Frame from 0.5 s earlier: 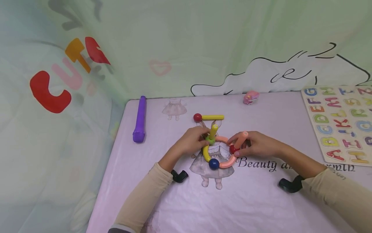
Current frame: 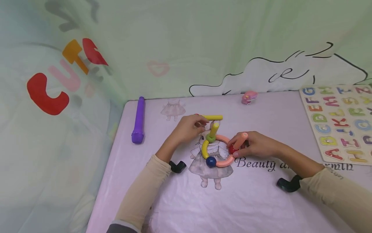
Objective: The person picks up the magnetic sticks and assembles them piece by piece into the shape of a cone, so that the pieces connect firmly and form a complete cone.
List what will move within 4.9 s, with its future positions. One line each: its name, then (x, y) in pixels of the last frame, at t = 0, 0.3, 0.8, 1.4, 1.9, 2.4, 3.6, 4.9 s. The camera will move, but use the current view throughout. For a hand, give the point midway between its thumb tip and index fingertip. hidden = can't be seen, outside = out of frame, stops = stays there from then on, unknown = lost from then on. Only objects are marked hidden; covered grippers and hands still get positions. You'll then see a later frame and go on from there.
yellow magnetic stick: (213, 118) (213, 118) (212, 119) (205, 119) (205, 119) (204, 118) (200, 135) (209, 149)
red magnetic ball: (197, 116) (197, 116) (199, 118) hidden hidden hidden hidden (186, 120)
left hand: (215, 126) (213, 116) (214, 119) (208, 121) (207, 123) (206, 118) (207, 133) (217, 144)

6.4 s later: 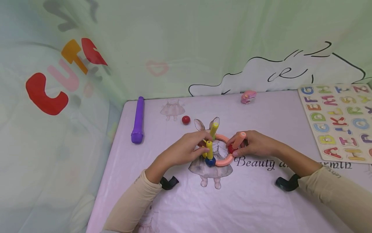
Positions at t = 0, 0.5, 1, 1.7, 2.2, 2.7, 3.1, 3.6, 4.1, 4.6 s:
left hand: (219, 147) (220, 148) (220, 153) (220, 159) (218, 154) (218, 154) (218, 154) (218, 153) (217, 152) (199, 128)

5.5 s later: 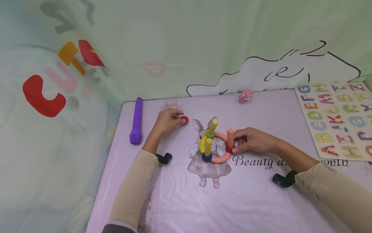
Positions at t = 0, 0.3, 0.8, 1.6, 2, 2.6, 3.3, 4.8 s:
red magnetic ball: (184, 120) (184, 120) (184, 119) (192, 117) (202, 117) (215, 120) (216, 121) (217, 124)
left hand: (193, 118) (193, 119) (192, 119) (200, 117) (210, 117) (223, 120) (225, 121) (224, 136)
right hand: (238, 148) (238, 148) (238, 148) (238, 148) (238, 148) (238, 148) (238, 148) (231, 141)

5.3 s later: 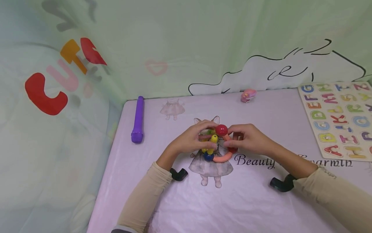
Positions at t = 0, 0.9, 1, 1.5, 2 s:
left hand: (227, 137) (230, 138) (230, 137) (226, 138) (224, 145)
right hand: (233, 142) (232, 143) (232, 144) (231, 132) (229, 136)

